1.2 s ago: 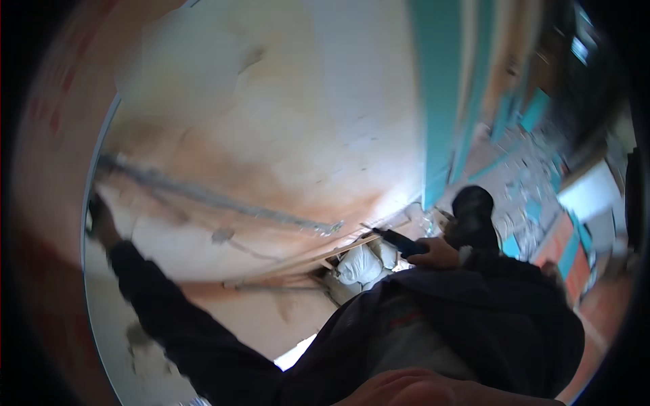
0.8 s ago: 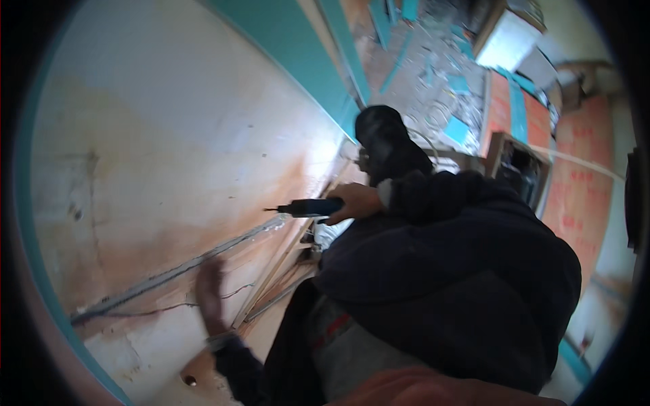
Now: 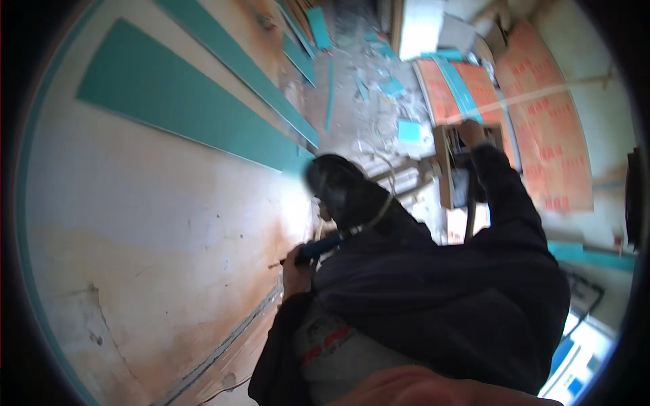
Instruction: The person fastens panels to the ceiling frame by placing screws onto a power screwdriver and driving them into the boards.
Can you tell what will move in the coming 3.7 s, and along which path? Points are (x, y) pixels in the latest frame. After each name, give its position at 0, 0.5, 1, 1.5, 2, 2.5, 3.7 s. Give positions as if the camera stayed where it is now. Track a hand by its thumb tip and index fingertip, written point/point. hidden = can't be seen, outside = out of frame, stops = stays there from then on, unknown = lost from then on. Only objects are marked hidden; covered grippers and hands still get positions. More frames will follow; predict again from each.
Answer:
blue power screwdriver: (315, 249) (317, 251) (323, 248) (329, 244) (320, 240) (316, 242) (310, 240)
left hand: (293, 250)/(301, 245) (315, 256)/(311, 249) (323, 255)/(310, 245) (326, 252)/(316, 243) (311, 245)/(309, 236) (300, 244)/(305, 236) (290, 233)/(295, 215)
right hand: (452, 124)/(454, 121) (456, 134)/(459, 131) (460, 130)/(457, 126) (458, 132)/(455, 127) (453, 129)/(453, 126) (457, 122)/(458, 116) (297, 211)/(293, 202)

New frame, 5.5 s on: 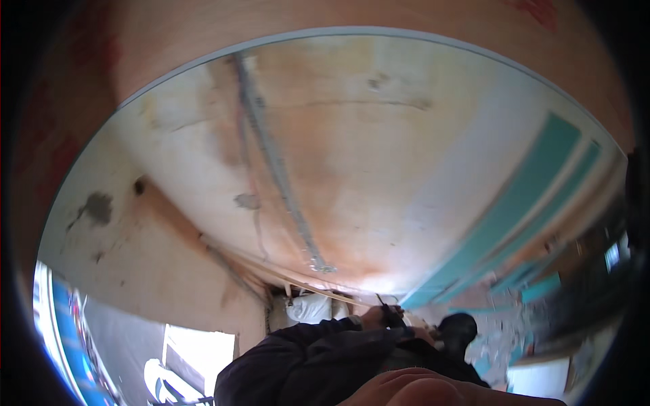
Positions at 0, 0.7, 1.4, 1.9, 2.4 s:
blue power screwdriver: (393, 319) (383, 313) (389, 321) (417, 283) (364, 213)
small screw: hidden hidden hidden (379, 270) (293, 172)
left hand: (392, 306)/(398, 308) (359, 299)/(362, 302) (361, 302)/(364, 307) (372, 263)/(380, 265) (104, 237)/(99, 224)
right hand: (399, 350)/(399, 338) (384, 325)/(388, 320) (402, 336)/(404, 327) (425, 305)/(426, 285) (376, 249)/(370, 219)

